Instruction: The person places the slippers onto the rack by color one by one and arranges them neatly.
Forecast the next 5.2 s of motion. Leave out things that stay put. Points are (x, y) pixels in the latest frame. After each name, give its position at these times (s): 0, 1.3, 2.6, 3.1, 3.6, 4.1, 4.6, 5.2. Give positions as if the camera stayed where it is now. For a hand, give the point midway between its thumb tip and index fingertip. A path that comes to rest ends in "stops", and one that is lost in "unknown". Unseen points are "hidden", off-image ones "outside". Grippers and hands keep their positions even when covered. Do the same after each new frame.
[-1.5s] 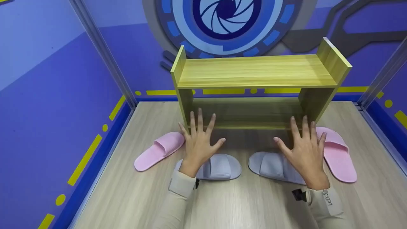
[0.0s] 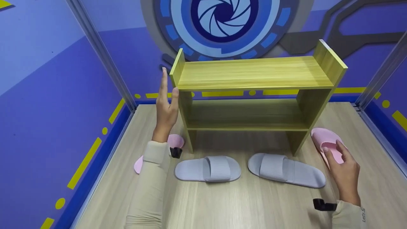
pink slipper: (333, 151) (333, 151) (334, 152) (333, 152) (337, 150) (342, 150) (347, 154) (348, 161)
right hand: (333, 146) (341, 160) (339, 172) (345, 167) (353, 167) (364, 167) (371, 170) (371, 174)

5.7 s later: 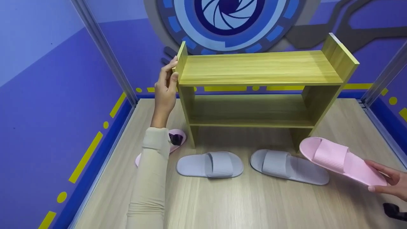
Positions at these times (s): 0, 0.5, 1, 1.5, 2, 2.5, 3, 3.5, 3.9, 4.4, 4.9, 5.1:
pink slipper: (342, 162) (332, 157) (315, 155) (296, 151) (288, 140) (284, 129) (281, 122) (279, 114) (278, 105) (277, 87) (277, 79) (278, 76)
right hand: (366, 172) (357, 167) (339, 163) (320, 158) (314, 148) (312, 138) (310, 133) (310, 125) (310, 119) (309, 107) (305, 100) (304, 95)

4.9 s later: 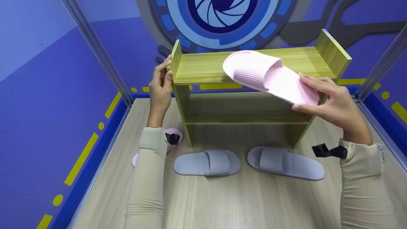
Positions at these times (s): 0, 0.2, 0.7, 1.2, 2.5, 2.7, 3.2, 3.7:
pink slipper: (271, 76) (272, 73) (278, 61) (281, 58) stops
right hand: (300, 96) (298, 92) (297, 82) (296, 77) (289, 76) (290, 76) (291, 68) (295, 71)

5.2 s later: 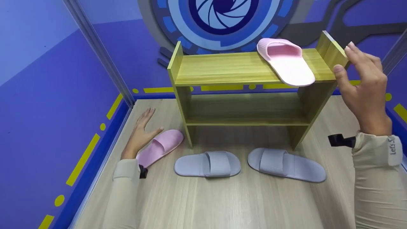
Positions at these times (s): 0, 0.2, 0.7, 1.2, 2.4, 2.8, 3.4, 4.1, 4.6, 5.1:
pink slipper: (158, 149) (158, 149) (158, 149) (158, 149) (160, 149) (158, 151) (159, 153) (173, 152) (184, 146) (197, 140)
left hand: (162, 121) (158, 130) (153, 146) (152, 153) (151, 158) (147, 160) (147, 161) (159, 159) unknown

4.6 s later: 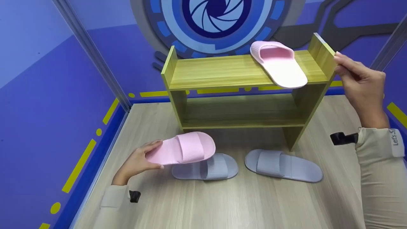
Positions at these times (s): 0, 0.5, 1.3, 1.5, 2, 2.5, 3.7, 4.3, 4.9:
pink slipper: (180, 150) (193, 143) (210, 131) (215, 126) (219, 107) (219, 88) (219, 71) (219, 73) (220, 74)

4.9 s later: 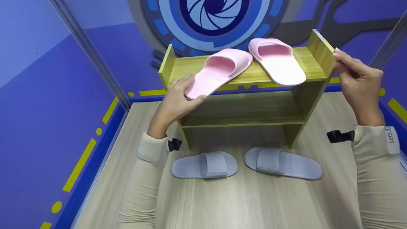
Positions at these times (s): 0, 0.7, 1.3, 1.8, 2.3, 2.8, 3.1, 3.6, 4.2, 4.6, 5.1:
pink slipper: (218, 73) (223, 70) (226, 68) (230, 66) (235, 63) stops
left hand: (203, 88) (216, 86) (216, 88) (225, 87) (234, 83) (236, 83) (233, 84) (222, 95) (216, 122) (210, 137) (202, 154)

